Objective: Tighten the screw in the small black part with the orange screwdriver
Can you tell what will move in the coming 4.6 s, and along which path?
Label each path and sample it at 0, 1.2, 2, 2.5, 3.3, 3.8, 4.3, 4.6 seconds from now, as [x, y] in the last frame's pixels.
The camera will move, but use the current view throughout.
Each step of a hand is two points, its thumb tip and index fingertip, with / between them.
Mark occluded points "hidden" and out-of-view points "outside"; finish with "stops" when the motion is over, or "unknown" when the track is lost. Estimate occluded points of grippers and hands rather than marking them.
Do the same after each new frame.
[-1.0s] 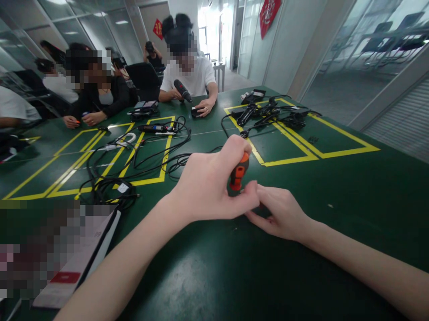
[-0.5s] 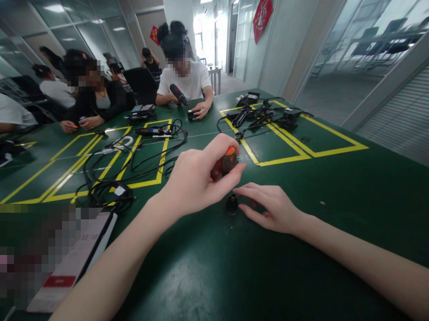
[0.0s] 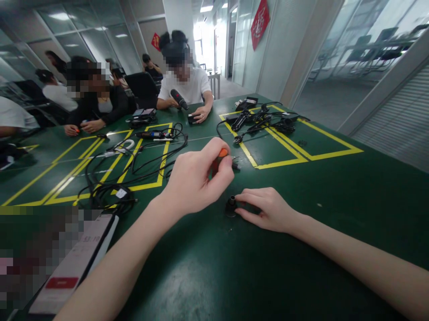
orange and black screwdriver: [220, 160] [218, 164] [219, 166] [227, 173] stops
left hand: [227, 160]/[228, 165] [236, 159]/[226, 167] [238, 170]/[235, 157] [231, 181]/[240, 169] [235, 184]/[244, 159] [233, 181]/[243, 156] [231, 182]/[239, 168] [227, 183]/[234, 170]
right hand: [236, 208]/[234, 203] [230, 219]/[220, 205] [222, 218]/[221, 206] [225, 219]/[224, 209] stops

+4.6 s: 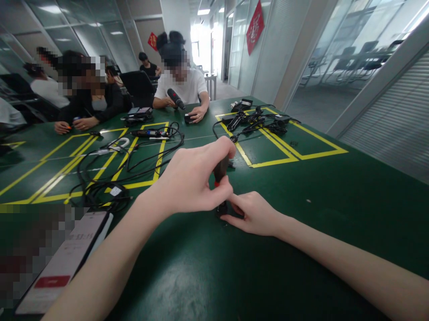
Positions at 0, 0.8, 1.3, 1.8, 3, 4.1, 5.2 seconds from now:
orange and black screwdriver: [221, 170] [220, 170] [218, 169] [218, 170] [225, 164] [220, 164] [217, 162]
small black part: [223, 209] [222, 207] [223, 206] [222, 206] [229, 206] [226, 200] [225, 200]
left hand: [223, 178]/[230, 166] [225, 174]/[228, 166] [223, 172]/[228, 164] [226, 170]/[229, 158] [228, 175]/[255, 146] [228, 165]/[239, 155] [222, 169]/[243, 147]

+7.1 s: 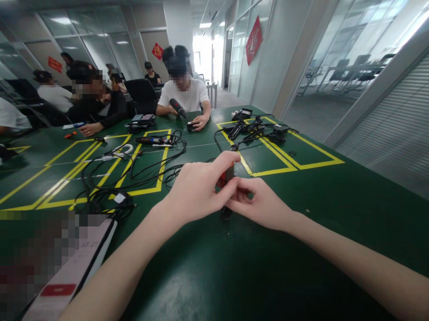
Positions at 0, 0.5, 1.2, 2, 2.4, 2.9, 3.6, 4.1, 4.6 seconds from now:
orange and black screwdriver: [226, 176] [229, 184] [225, 176] [223, 179] [224, 178] [231, 177] [230, 183] [226, 181] [224, 179]
left hand: [233, 181]/[239, 164] [214, 160]/[231, 174] [219, 178]/[235, 201] [220, 198]/[229, 207] [223, 220]/[227, 209] [220, 223]/[220, 216] [217, 242]/[223, 229] [214, 244]/[228, 222] [217, 254]/[229, 221]
right hand: [222, 203]/[230, 204] [216, 206]/[229, 207] [215, 200]/[219, 207] [217, 204]/[218, 199] [221, 201]/[220, 202] [219, 202]/[224, 206] [223, 209]/[223, 207] [219, 207]/[224, 205] [220, 208]/[219, 202]

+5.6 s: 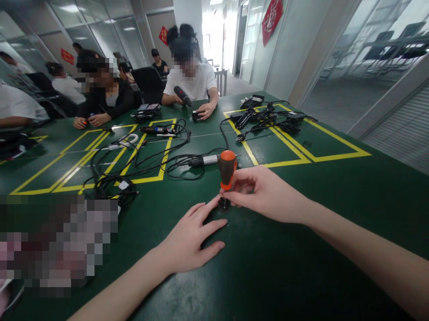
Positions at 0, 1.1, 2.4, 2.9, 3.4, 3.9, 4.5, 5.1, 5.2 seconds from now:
left hand: [219, 242]/[227, 223] [219, 240]/[226, 225] [215, 228]/[221, 224] [214, 227]/[219, 223] [212, 224]/[218, 224] [212, 223]/[217, 224] [212, 221]/[218, 218] stops
right hand: [223, 197]/[222, 198] [220, 194]/[216, 186] [221, 198]/[220, 193] [222, 201]/[212, 188] [219, 200]/[221, 200] [223, 200]/[223, 195] [221, 201]/[219, 194] stops

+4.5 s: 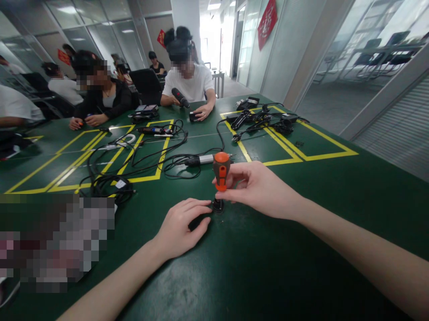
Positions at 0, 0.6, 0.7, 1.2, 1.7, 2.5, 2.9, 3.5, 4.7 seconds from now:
right hand: [215, 198]/[214, 191] [214, 194]/[213, 195] [215, 194]/[214, 193] [216, 196]/[209, 192] [218, 198]/[217, 195] [217, 195]/[211, 184] [217, 190]/[207, 183] [219, 195]/[209, 183] [218, 194]/[216, 193]

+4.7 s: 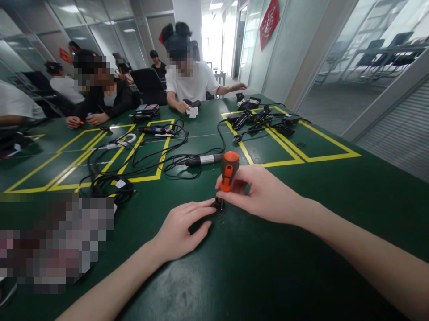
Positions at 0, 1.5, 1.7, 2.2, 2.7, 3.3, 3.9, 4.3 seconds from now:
orange and black screwdriver: [229, 172] [238, 171] [241, 173] [238, 172] [235, 170] [233, 169] [228, 168] [257, 183]
right hand: [219, 195]/[217, 194] [226, 197]/[214, 191] [220, 192]/[216, 194] [222, 195]/[211, 188] [219, 194]/[211, 189] [217, 191]/[210, 190] [216, 191]/[216, 194] [224, 199]/[219, 199]

